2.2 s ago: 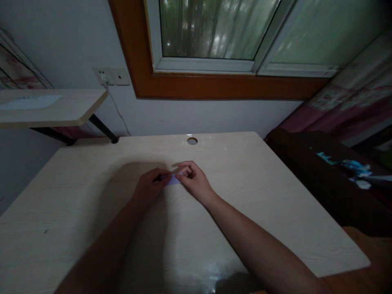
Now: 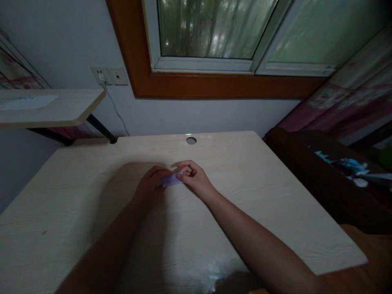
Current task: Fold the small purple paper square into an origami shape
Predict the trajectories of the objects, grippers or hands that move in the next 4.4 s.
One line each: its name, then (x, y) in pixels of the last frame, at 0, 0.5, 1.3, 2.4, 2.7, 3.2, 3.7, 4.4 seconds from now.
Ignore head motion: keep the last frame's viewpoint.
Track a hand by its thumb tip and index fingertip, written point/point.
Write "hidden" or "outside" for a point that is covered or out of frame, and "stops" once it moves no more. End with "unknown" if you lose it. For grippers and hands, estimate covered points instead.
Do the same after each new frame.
left hand: (165, 181)/(172, 175) (165, 181)/(172, 177) (165, 180)/(169, 177) (169, 180)/(168, 180) (169, 179)/(167, 180) (168, 179)/(167, 181) (169, 180)/(167, 182) (166, 176)/(164, 178)
right hand: (177, 176)/(178, 168) (176, 178)/(176, 168) (176, 174)/(173, 172) (172, 183)/(173, 183) (172, 183)/(173, 184) (172, 182)/(172, 182) (174, 180)/(174, 181) (174, 176)/(174, 178)

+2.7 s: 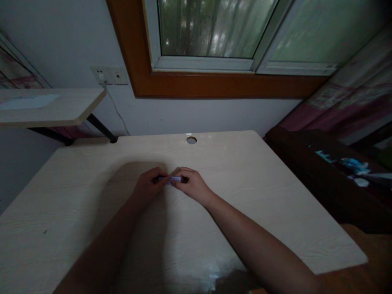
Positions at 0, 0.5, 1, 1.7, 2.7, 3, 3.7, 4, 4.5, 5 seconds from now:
left hand: (169, 179)/(167, 180) (168, 179)/(167, 180) (169, 180)/(168, 181) (166, 176)/(164, 178) (163, 176)/(169, 169) (165, 178)/(172, 174) (169, 178)/(168, 169) (168, 179)/(169, 169) (167, 176)/(169, 174) (167, 176)/(168, 174)
right hand: (172, 182)/(173, 183) (172, 182)/(173, 181) (175, 179)/(174, 181) (175, 175)/(174, 177) (180, 170)/(181, 173) (179, 171)/(180, 175) (176, 174)/(176, 178) (174, 177)/(174, 182) (176, 174)/(176, 180) (176, 174)/(176, 179)

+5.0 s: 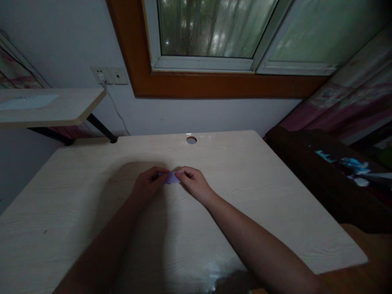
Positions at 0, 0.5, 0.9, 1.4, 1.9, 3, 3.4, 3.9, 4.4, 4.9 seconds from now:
right hand: (176, 174)/(176, 179) (176, 173)/(176, 179) (176, 173)/(176, 179) (177, 173)/(175, 178) (177, 173)/(175, 178) (179, 172)/(179, 178) (182, 166)/(182, 176) (174, 175)/(173, 177) stops

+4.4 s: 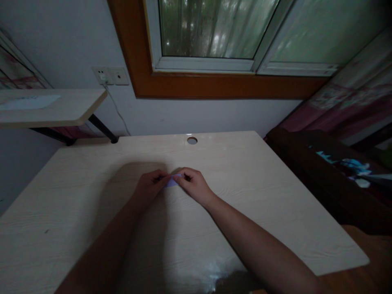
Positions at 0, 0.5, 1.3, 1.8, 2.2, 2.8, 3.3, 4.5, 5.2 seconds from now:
left hand: (170, 178)/(170, 181) (169, 177)/(169, 181) (166, 173)/(166, 172) (170, 179)/(169, 181) (166, 175)/(165, 179) (167, 175)/(166, 178) (164, 173)/(164, 177) (170, 178)/(169, 181) (166, 175)/(165, 177)
right hand: (174, 177)/(175, 181) (175, 177)/(176, 180) (178, 173)/(178, 176) (175, 178)/(173, 179) (180, 175)/(178, 176) (176, 175)/(175, 177) (180, 171)/(179, 174) (176, 178)/(174, 179) (176, 175)/(175, 176)

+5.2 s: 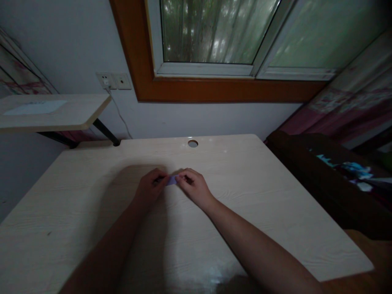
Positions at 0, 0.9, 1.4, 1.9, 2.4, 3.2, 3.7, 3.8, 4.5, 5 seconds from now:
left hand: (168, 178)/(167, 181) (171, 179)/(170, 180) (172, 182)/(172, 186) (166, 177)/(165, 182) (165, 176)/(164, 183) (175, 185)/(173, 171) (174, 183)/(174, 172) (174, 183)/(174, 172) (175, 184)/(174, 172) (171, 181)/(171, 182)
right hand: (177, 178)/(176, 179) (181, 175)/(179, 178) (177, 181)/(175, 183) (184, 173)/(182, 174) (182, 173)/(181, 177) (183, 173)/(181, 177) (183, 173)/(180, 176) (183, 173)/(180, 176) (184, 173)/(181, 176) (178, 179)/(175, 179)

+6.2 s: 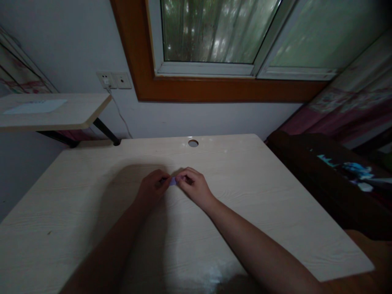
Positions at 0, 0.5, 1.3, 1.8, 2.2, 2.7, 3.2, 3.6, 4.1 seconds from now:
left hand: (171, 179)/(170, 182) (165, 176)/(165, 178) (175, 184)/(176, 173) stops

